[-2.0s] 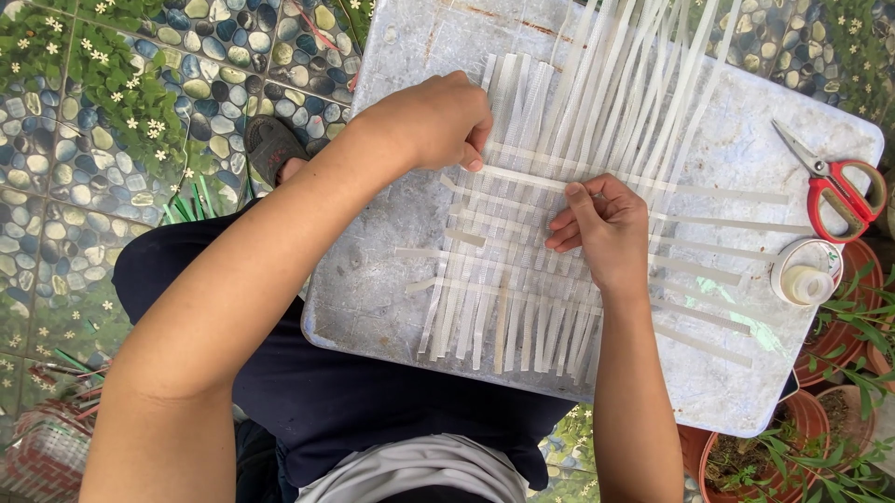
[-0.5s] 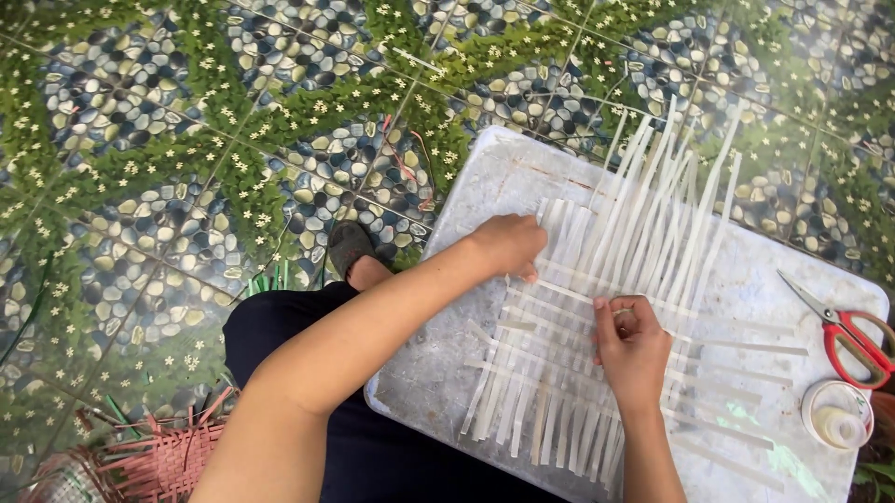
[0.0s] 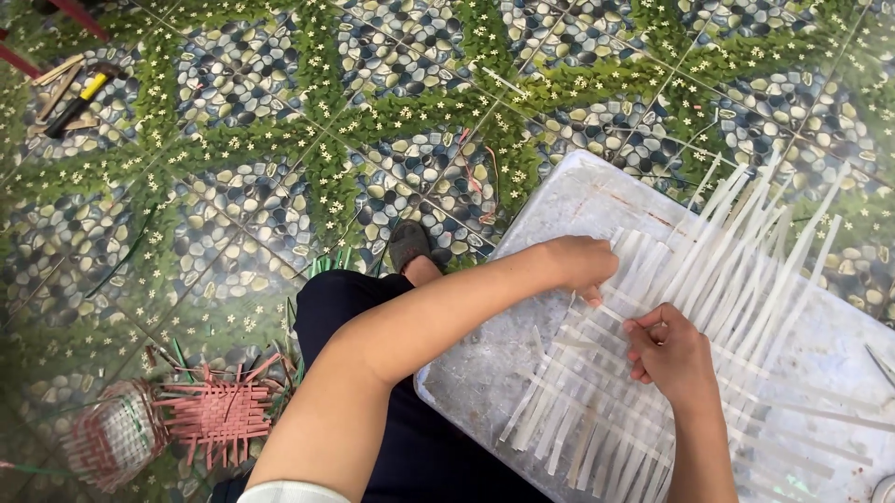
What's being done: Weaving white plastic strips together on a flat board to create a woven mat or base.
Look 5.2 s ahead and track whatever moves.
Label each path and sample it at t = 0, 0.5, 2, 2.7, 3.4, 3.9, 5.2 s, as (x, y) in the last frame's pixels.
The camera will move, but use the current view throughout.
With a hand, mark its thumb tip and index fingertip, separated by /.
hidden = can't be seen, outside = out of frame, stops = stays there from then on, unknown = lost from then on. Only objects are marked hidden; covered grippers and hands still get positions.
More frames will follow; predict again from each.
single white plastic strip: (613, 314) (603, 310) (631, 311) (625, 314) (630, 303) stops
left hand: (593, 306)/(588, 285) (569, 296)/(578, 286) (590, 305)/(580, 283) (583, 300)/(581, 288) (577, 291)/(584, 284) (568, 296)/(584, 284) (585, 312)/(580, 282)
right hand: (630, 328)/(634, 334) (621, 328)/(628, 335) (657, 333)/(659, 337) (670, 341)/(672, 336) (669, 336)/(666, 337) stops

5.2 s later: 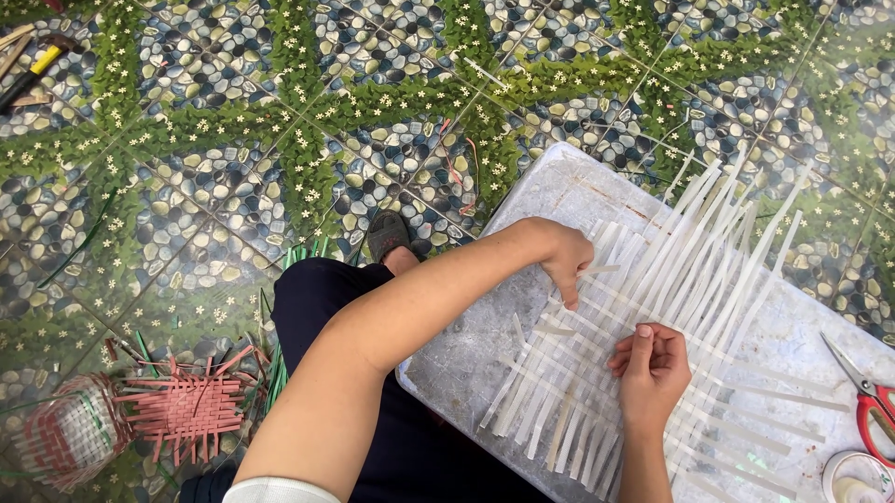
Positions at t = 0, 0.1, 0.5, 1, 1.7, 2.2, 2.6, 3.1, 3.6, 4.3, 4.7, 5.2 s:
left hand: (567, 311)/(562, 283) (566, 312)/(562, 283) (566, 311)/(563, 281) (564, 310)/(562, 280) (564, 311)/(562, 283) (565, 311)/(562, 283) (567, 311)/(563, 282) (569, 308)/(563, 285) (568, 308)/(562, 284) (567, 309)/(561, 285) (567, 297)/(563, 285) (560, 287)/(560, 288)

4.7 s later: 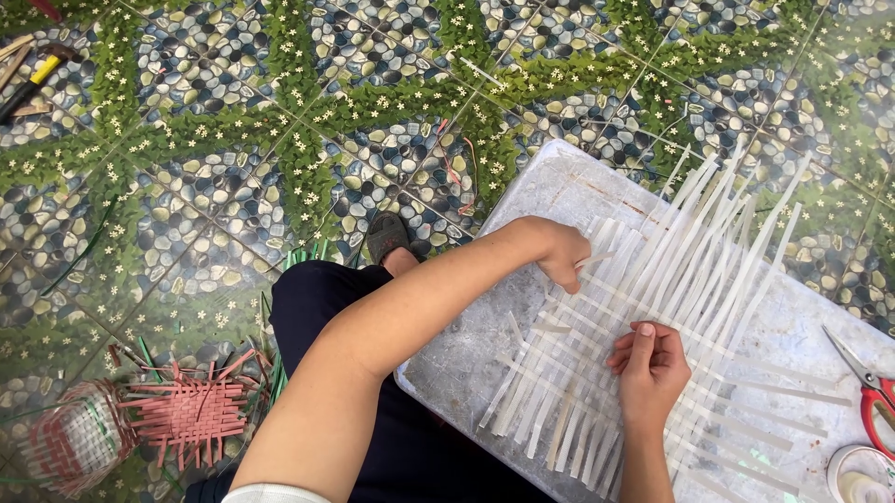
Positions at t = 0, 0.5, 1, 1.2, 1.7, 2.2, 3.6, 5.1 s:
woven white plastic strip mat: (621, 349) (621, 350) (623, 350) (623, 349) (619, 348) (619, 353) (632, 363) (628, 367)
single white plastic strip: (607, 302) (607, 302) (609, 303) (609, 303) (605, 305) (602, 307) (592, 307) (581, 303)
left hand: (567, 293)/(563, 280) (560, 283)/(560, 283) (562, 286)/(563, 284) (563, 286)/(563, 283) (562, 287)/(564, 283) (546, 292)/(556, 285) (546, 275)/(556, 276) (563, 279)/(547, 268)
right hand: (646, 327)/(634, 329) (643, 327)/(635, 330) (644, 328)/(637, 331) (645, 328)/(637, 331) (644, 327)/(635, 330) (647, 328)/(631, 331) (646, 332)/(628, 336) (563, 311)/(567, 277)

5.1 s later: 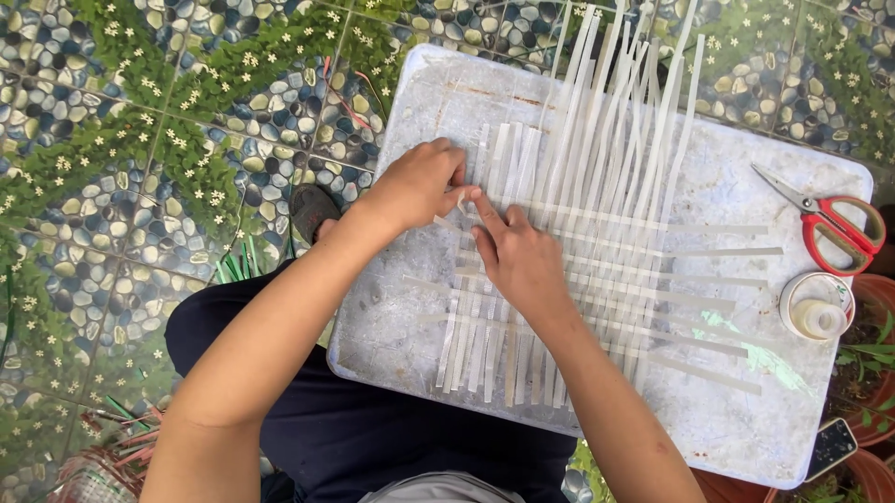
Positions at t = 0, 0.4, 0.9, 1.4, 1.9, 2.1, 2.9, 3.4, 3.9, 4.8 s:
left hand: (471, 194)/(451, 187) (470, 209)/(454, 195) (467, 210)/(457, 194) (468, 214)/(459, 199) (465, 213)/(457, 199) (462, 212)/(455, 200) stops
right hand: (478, 231)/(473, 191) (480, 234)/(477, 197) (481, 235)/(479, 206) (483, 238)/(482, 211) (480, 240)/(480, 210) stops

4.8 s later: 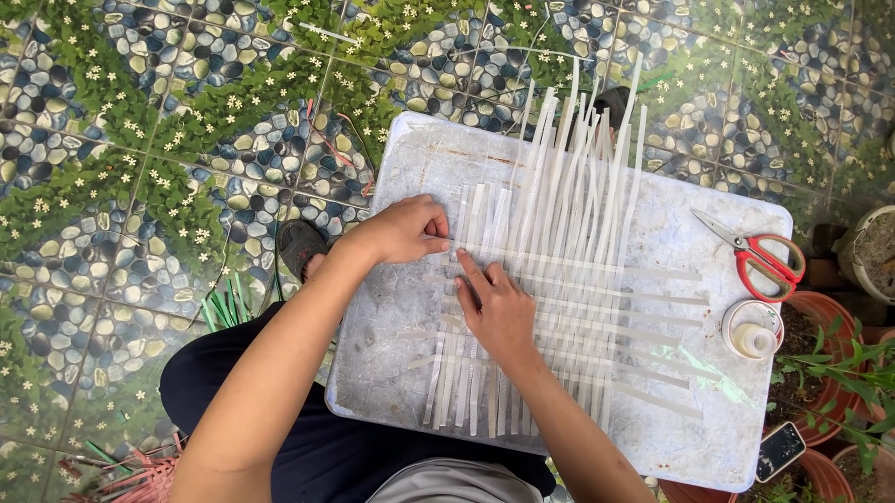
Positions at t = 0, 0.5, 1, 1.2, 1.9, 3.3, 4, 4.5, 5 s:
woven white plastic strip mat: (537, 310) (540, 312) (542, 321) (545, 324) (548, 327) (540, 306) stops
single white plastic strip: (487, 251) (482, 263) (482, 302) (489, 312) (505, 314) (496, 270) (496, 259) (491, 276) (492, 276)
left hand: (443, 250)/(436, 241) (446, 248)/(440, 240) (445, 251)/(440, 243) (442, 246)/(429, 244) (474, 271)/(473, 267) (456, 243)/(466, 243) (467, 236)/(448, 224) (467, 239)/(447, 231) (454, 242)/(447, 221)
right hand: (462, 279)/(459, 253) (462, 283)/(459, 257) (463, 295)/(471, 269) (466, 297)/(465, 265) (472, 296)/(471, 264) (473, 288)/(488, 256) (475, 281)/(489, 248) (472, 289)/(489, 252) (475, 285)/(488, 261)

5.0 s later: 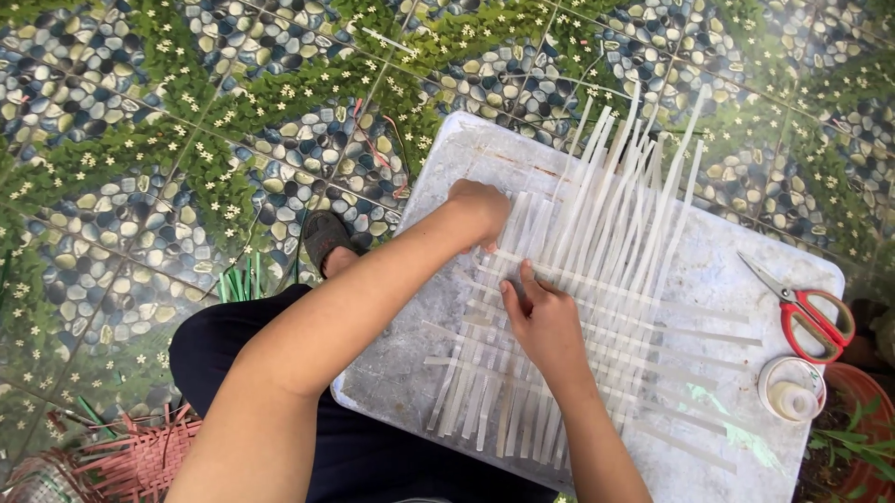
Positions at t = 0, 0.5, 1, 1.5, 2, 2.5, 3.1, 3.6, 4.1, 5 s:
woven white plastic strip mat: (571, 324) (567, 319) (562, 324) (561, 311) (567, 314) (565, 302) (582, 316) (588, 297) (590, 302) (589, 294)
single white plastic strip: (531, 264) (529, 267) (540, 260) (540, 248) (556, 308) stops
left hand: (484, 251)/(480, 230) (493, 241)/(474, 237) (493, 255)/(467, 241) (487, 245)/(471, 232) (477, 220)/(482, 215) (300, 312)/(314, 294) (462, 387)/(463, 330) (476, 375)/(465, 316) stops
right hand: (505, 287)/(520, 266) (525, 296)/(543, 271) (521, 297)/(555, 257) (524, 289)/(537, 262) (528, 294)/(546, 264) (727, 492)/(738, 480) (669, 440)/(686, 408) (658, 420)/(694, 401) (662, 426)/(696, 408) (662, 419)/(692, 400)

